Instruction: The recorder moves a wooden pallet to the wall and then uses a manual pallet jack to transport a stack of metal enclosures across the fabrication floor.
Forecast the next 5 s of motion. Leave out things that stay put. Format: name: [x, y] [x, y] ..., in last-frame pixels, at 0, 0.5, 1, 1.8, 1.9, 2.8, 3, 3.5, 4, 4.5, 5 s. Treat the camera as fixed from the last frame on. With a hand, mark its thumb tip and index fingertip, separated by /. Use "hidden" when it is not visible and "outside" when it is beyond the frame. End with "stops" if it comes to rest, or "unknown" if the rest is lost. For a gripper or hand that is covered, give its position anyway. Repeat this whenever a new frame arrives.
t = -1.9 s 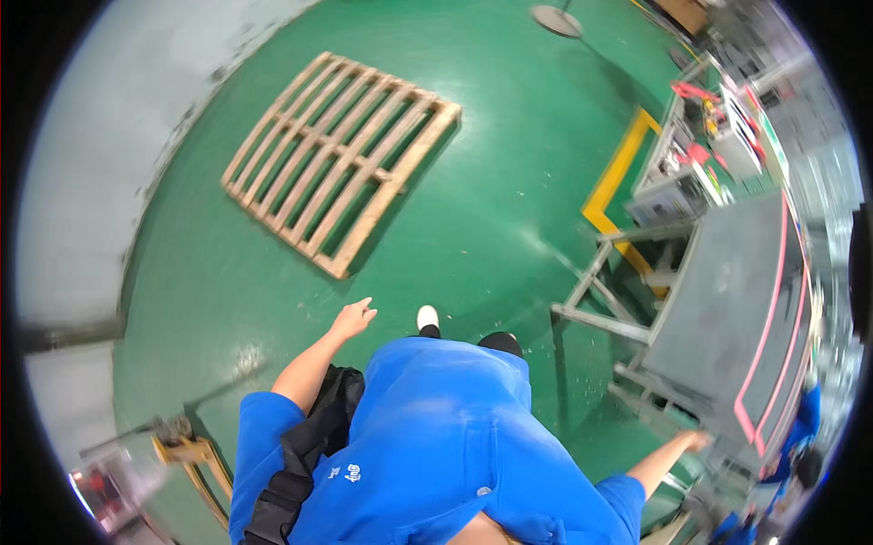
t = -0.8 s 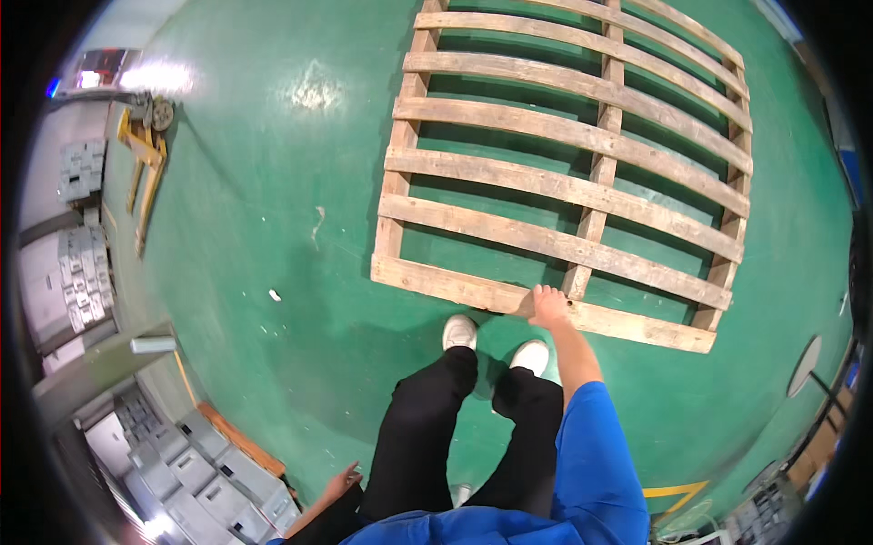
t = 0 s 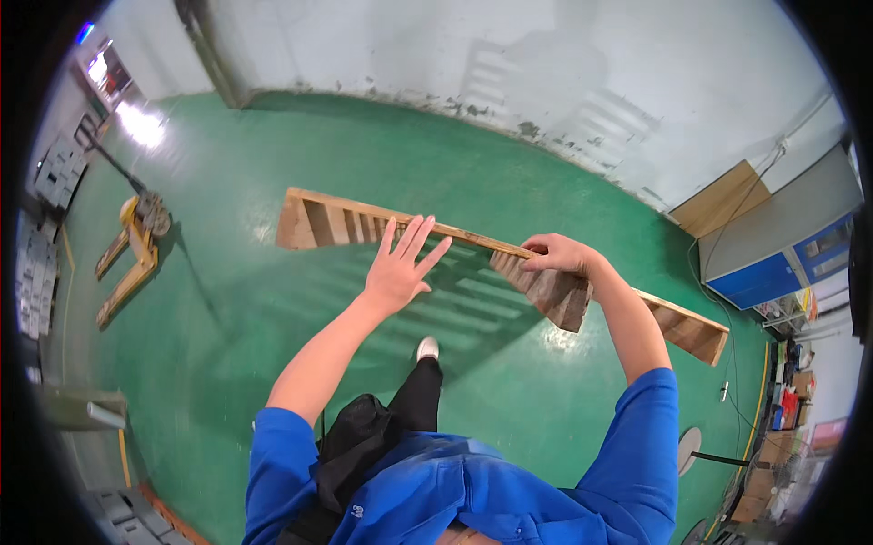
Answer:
wooden pallet: [502, 259] [501, 229] [477, 186] [467, 106] [467, 104] [503, 105] [499, 101] [458, 56] stops
left hand: [428, 293]/[447, 247] [453, 129]/[456, 118] [440, 69]/[443, 62] [427, 8]/[428, 2] [432, 8]/[433, 3] [378, 54]/[380, 49] [352, 92]/[353, 89] [246, 216]/[248, 212] [184, 254]/[182, 253] [159, 218]/[160, 219] [79, 191]/[74, 190]
right hand: [527, 270]/[525, 254] [592, 273]/[579, 268] [578, 222]/[565, 223] [540, 87]/[530, 93] [538, 86]/[528, 92] [542, 59]/[542, 66] [524, 69]/[525, 74] [232, 59]/[208, 64] [180, 66]/[167, 93] [142, 49]/[140, 57] [86, 146]/[82, 148]

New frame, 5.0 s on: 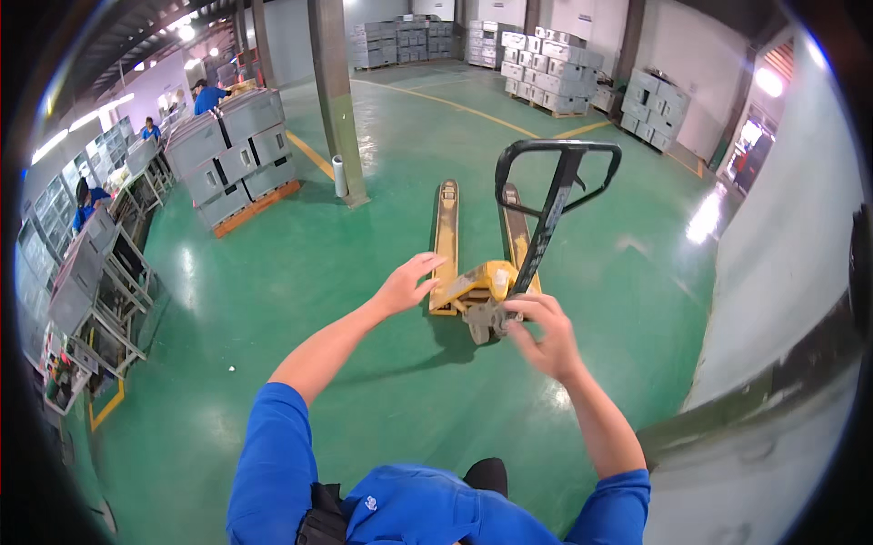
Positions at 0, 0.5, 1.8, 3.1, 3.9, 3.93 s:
yellow manual pallet jack: [491, 279] [537, 213] [513, 122] [509, 92] [524, 86] [523, 86]
left hand: [435, 283]/[443, 258] [519, 165]/[514, 139] [452, 91]/[450, 87] [487, 74]/[486, 70] [505, 67]/[505, 64] [506, 67]/[505, 64]
right hand: [514, 326]/[510, 306] [615, 156]/[618, 135] [542, 107]/[547, 102] [548, 87]/[551, 84] [557, 78]/[560, 77] [557, 78]/[560, 77]

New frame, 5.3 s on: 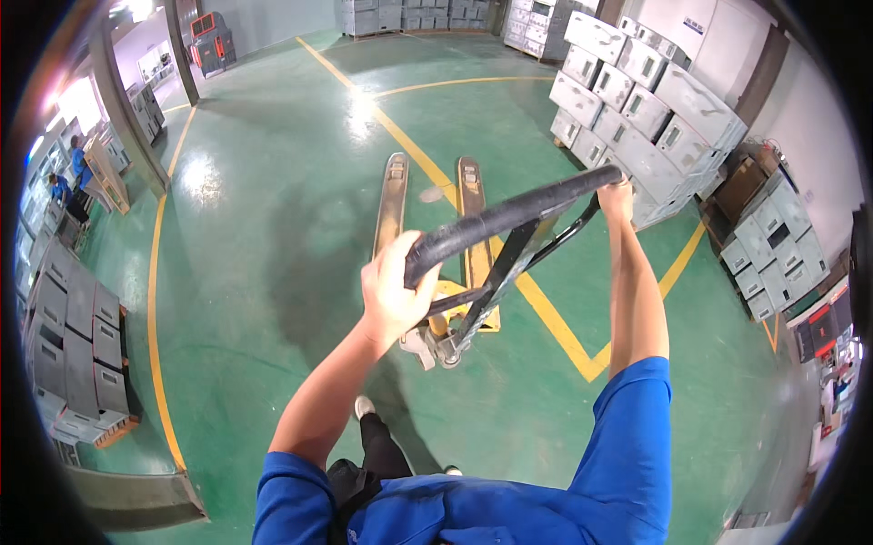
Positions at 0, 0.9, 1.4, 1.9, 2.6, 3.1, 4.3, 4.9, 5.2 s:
yellow manual pallet jack: [450, 293] [367, 102] [369, 68] [370, 47] [373, 32] [374, 24] [436, 19] [477, 26] [491, 22]
left hand: [435, 257]/[418, 233] [338, 66]/[332, 59] [348, 40]/[342, 37] [357, 24]/[353, 22] [346, 21]/[343, 20] [358, 16]/[358, 14] [445, 13]/[446, 11] [474, 16]/[475, 14] [487, 15]/[487, 14]
right hand: [596, 176]/[604, 177] [458, 61]/[467, 62] [438, 39]/[446, 41] [432, 26]/[439, 28] [401, 16]/[406, 16] [387, 16]/[389, 16] [449, 16]/[450, 16] [514, 28]/[517, 28] [520, 24]/[522, 24]

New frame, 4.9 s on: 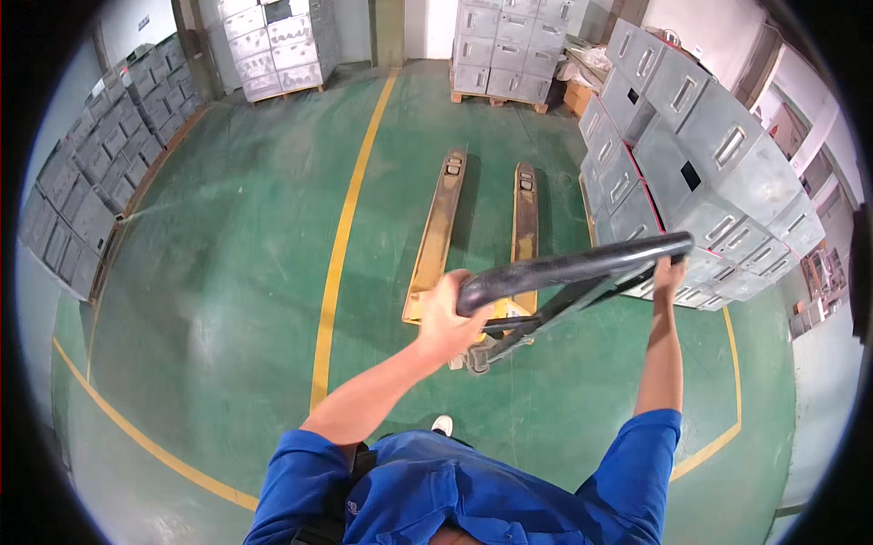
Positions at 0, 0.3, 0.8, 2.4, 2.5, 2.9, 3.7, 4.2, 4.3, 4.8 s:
yellow manual pallet jack: [484, 300] [492, 208] [471, 110] [548, 63] [553, 60] [567, 55] [567, 54] [563, 52] [561, 51] [552, 56]
left hand: [487, 301]/[468, 275] [421, 161]/[406, 152] [414, 70]/[409, 64] [543, 52]/[540, 45] [547, 53]/[543, 46] [540, 47]/[535, 41] [538, 35]/[536, 32] [537, 34]/[535, 31] [539, 34]/[535, 30] [527, 48]/[525, 47]
right hand: [665, 246]/[669, 242] [608, 164]/[612, 163] [557, 106]/[565, 108] [622, 86]/[633, 90] [622, 84]/[633, 88] [612, 71]/[619, 73] [600, 70]/[597, 73] [596, 66]/[595, 67] [595, 65]/[595, 65] [591, 85]/[590, 88]

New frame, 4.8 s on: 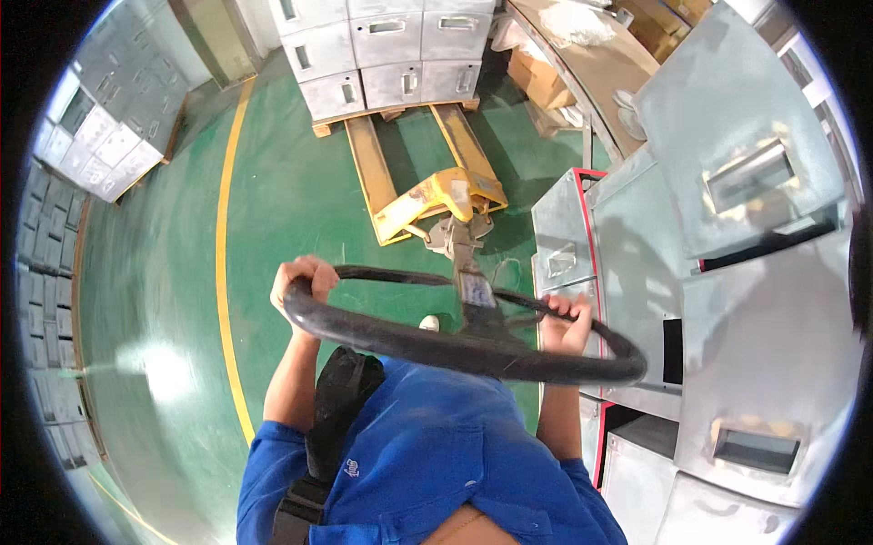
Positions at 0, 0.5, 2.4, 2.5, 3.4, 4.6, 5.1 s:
yellow manual pallet jack: [447, 215] [431, 313] [381, 133] [384, 126] [357, 9] [356, 105] [365, 95]
left hand: [323, 264]/[311, 276] [273, 287]/[272, 291] [325, 50]/[313, 51] [327, 46]/[315, 47] [299, 30]/[296, 21] [339, 284]/[339, 274] [340, 302]/[343, 296]
right hand: [583, 298]/[576, 315] [592, 427]/[636, 396] [558, 30]/[567, 17] [555, 24]/[563, 11] outside [474, 263]/[476, 253] [458, 293]/[461, 285]

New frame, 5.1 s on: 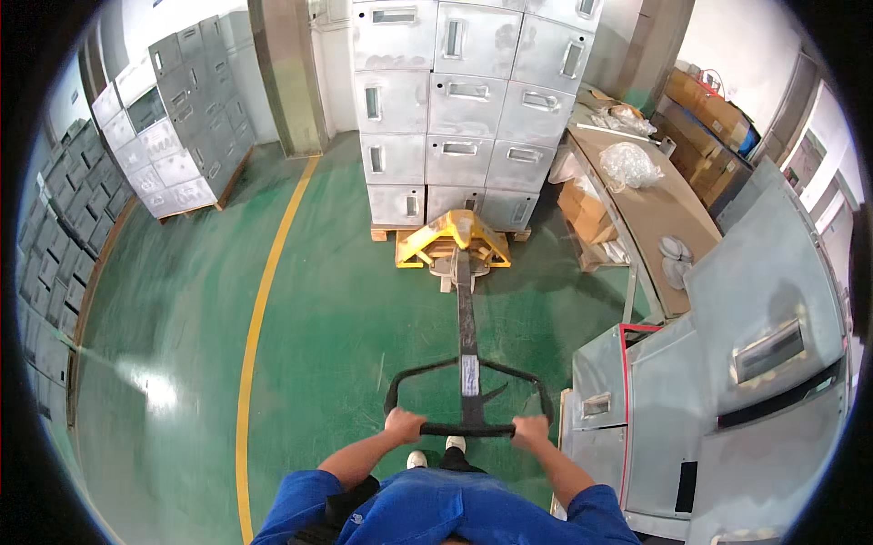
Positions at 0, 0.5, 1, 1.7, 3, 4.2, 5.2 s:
left hand: [415, 429]/[417, 424] [415, 429]/[417, 426] [414, 408]/[414, 403] [418, 427]/[419, 423] [422, 417]/[422, 414] [421, 433]/[421, 426] [425, 396]/[424, 391]
right hand: [514, 432]/[517, 425] [514, 432]/[517, 425] [518, 417]/[521, 409] [511, 438]/[515, 428] [519, 417]/[522, 411] [508, 436]/[514, 428] [527, 395]/[533, 387]

